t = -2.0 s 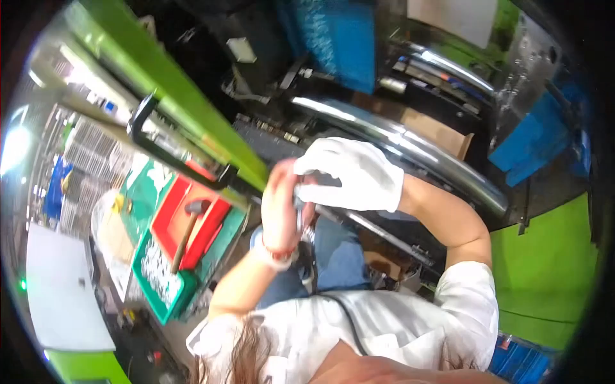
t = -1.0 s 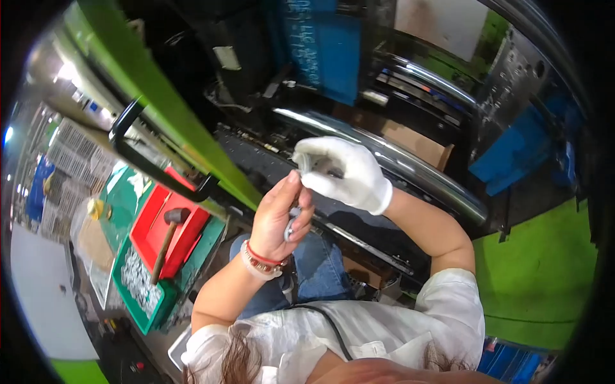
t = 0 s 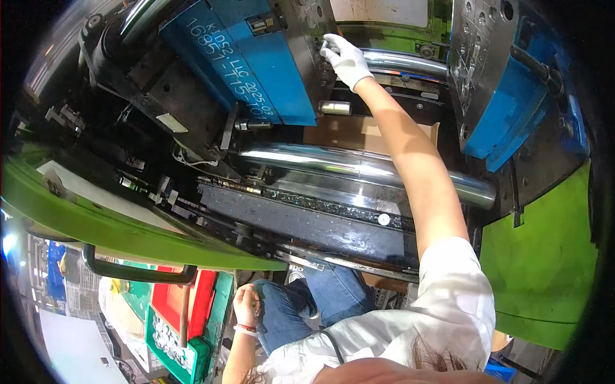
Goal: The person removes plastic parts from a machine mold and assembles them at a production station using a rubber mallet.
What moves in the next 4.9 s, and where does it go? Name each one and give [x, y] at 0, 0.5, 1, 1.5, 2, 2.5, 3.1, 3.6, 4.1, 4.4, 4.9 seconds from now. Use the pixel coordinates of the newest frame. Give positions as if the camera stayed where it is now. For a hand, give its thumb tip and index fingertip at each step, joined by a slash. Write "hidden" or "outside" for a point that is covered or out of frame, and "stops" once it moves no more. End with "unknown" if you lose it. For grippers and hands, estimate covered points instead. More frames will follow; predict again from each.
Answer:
small grey perforated disc: hidden hidden hidden [256, 268] [252, 234] [353, 39] [330, 34] [327, 33] [328, 34] hidden hidden
left hand: [248, 287]/[253, 287] [248, 287]/[252, 288] [264, 286]/[271, 285] [215, 265]/[251, 229] [242, 242]/[263, 244] [292, 289]/[299, 293] [257, 288]/[262, 293] [258, 288]/[263, 292] [258, 288]/[263, 293] [263, 282]/[289, 288] [221, 228]/[252, 222]
right hand: [323, 51]/[325, 38] [319, 48]/[321, 37] [340, 51]/[344, 35] [264, 260]/[257, 249] [263, 250]/[246, 225] [346, 47]/[352, 35] [328, 39]/[332, 27] [326, 37]/[330, 27] [333, 41]/[328, 31] [260, 156]/[249, 147] [272, 272]/[256, 263]

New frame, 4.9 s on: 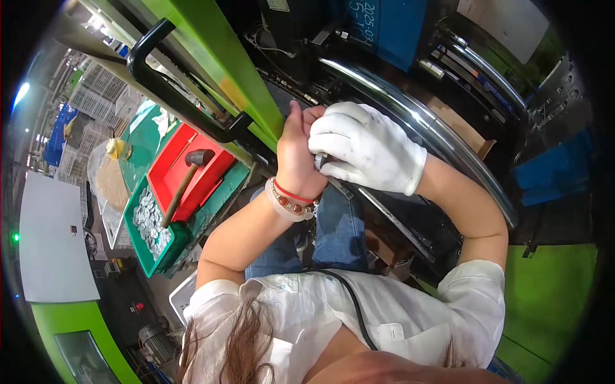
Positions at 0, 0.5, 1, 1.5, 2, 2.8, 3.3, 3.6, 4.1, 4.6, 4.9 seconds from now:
small grey perforated disc: [320, 160] [338, 105] [363, 63] outside outside outside outside outside hidden hidden hidden
small grey perforated disc: hidden hidden hidden hidden hidden hidden hidden hidden hidden [334, 149] [341, 125]
left hand: [294, 103]/[332, 111] [323, 111]/[341, 119] [323, 129]/[342, 131] [254, 190]/[258, 192] [256, 189]/[260, 192] [256, 190]/[260, 192] [255, 191]/[258, 193] [256, 190]/[260, 192] [295, 198]/[306, 202] [291, 100]/[352, 104] [329, 137]/[342, 112]
right hand: [331, 166]/[324, 148] [343, 115]/[337, 85] [372, 73]/[365, 48] outside [454, 1]/outside outside outside outside outside [346, 154]/[341, 138] [352, 147]/[344, 115]

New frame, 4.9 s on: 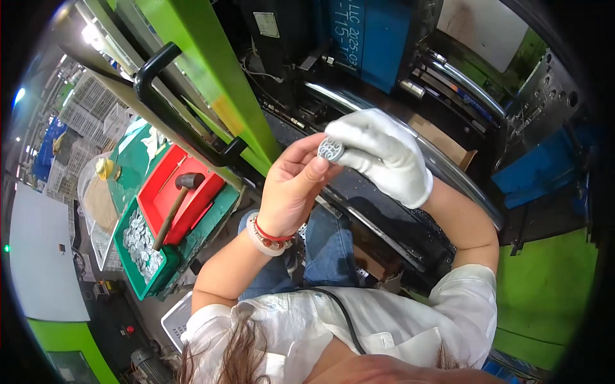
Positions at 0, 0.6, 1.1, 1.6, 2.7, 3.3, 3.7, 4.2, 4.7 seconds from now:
small grey perforated disc: [331, 149] [334, 193] hidden hidden hidden [288, 315] [309, 313] [462, 43] outside
left hand: [320, 159]/[331, 136] [329, 173]/[328, 165] [299, 251]/[304, 252] [265, 244]/[269, 240] [258, 244]/[260, 240] [281, 318]/[280, 306] [296, 304]/[315, 300] [166, 160]/[145, 141] [181, 134]/[173, 122]
right hand: [341, 168]/[334, 139] [346, 182]/[343, 162] [313, 245]/[313, 247] [366, 274]/[363, 279] [347, 242]/[351, 237] [292, 323]/[292, 319] [307, 330]/[306, 314] [456, 42]/[461, 37] [435, 1]/outside

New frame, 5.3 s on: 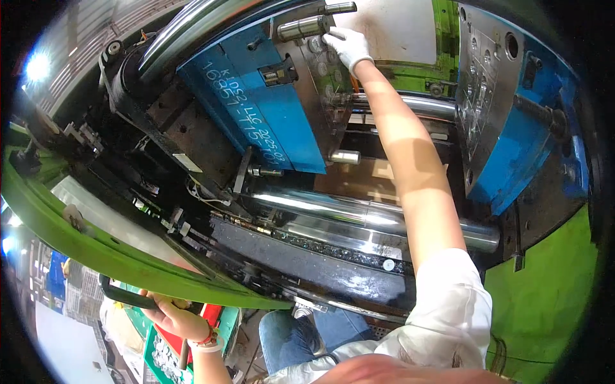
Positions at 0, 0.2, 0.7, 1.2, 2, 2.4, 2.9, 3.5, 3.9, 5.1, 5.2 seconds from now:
larger grey disc with holes: hidden hidden hidden hidden hidden hidden hidden hidden [183, 362] [261, 369] [262, 364]
left hand: [155, 294]/[145, 284] [156, 296]/[146, 286] [162, 295]/[150, 283] [176, 340]/[172, 337] [185, 367]/[179, 365] [185, 365]/[182, 364] [185, 364]/[184, 366] [192, 370]/[188, 367] [192, 370]/[180, 359] [256, 373]/[266, 368] [259, 371]/[264, 366]
right hand: [324, 38]/[328, 31] [319, 40]/[323, 34] [339, 45]/[330, 37] [407, 148]/[399, 134] [382, 286]/[368, 271] [385, 289]/[372, 273] [369, 287]/[357, 274] [367, 291]/[353, 278] [260, 353]/[255, 338] outside/[255, 358] [275, 377]/[264, 352]

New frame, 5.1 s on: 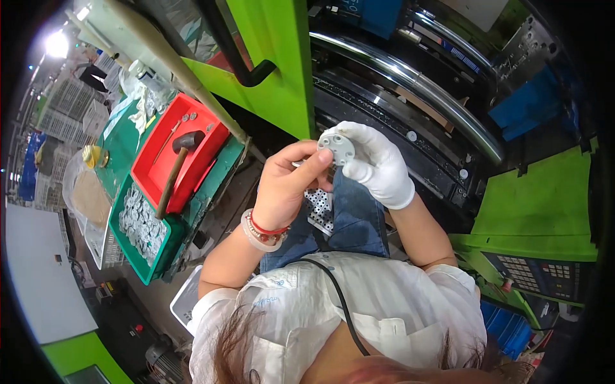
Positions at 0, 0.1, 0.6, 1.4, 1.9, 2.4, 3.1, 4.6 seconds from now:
larger grey disc with holes: [336, 149] [338, 144] [364, 157] [416, 9] [414, 7] [413, 7] hidden hidden
larger grey disc with holes: hidden [301, 161] hidden hidden hidden hidden [353, 117] [420, 5]
left hand: [325, 156]/[334, 155] [331, 153]/[332, 152] [352, 158]/[357, 159] [298, 162]/[296, 160] [292, 163]/[291, 162] [292, 162]/[289, 161] [358, 121]/[357, 107] [206, 54]/[180, 51]
right hand: [347, 171]/[337, 130] [353, 161]/[344, 128] [373, 178]/[356, 141] [413, 17]/[417, 8] [411, 14]/[415, 5] [409, 11]/[411, 7] [399, 27]/[390, 23] [416, 8]/[423, 2]

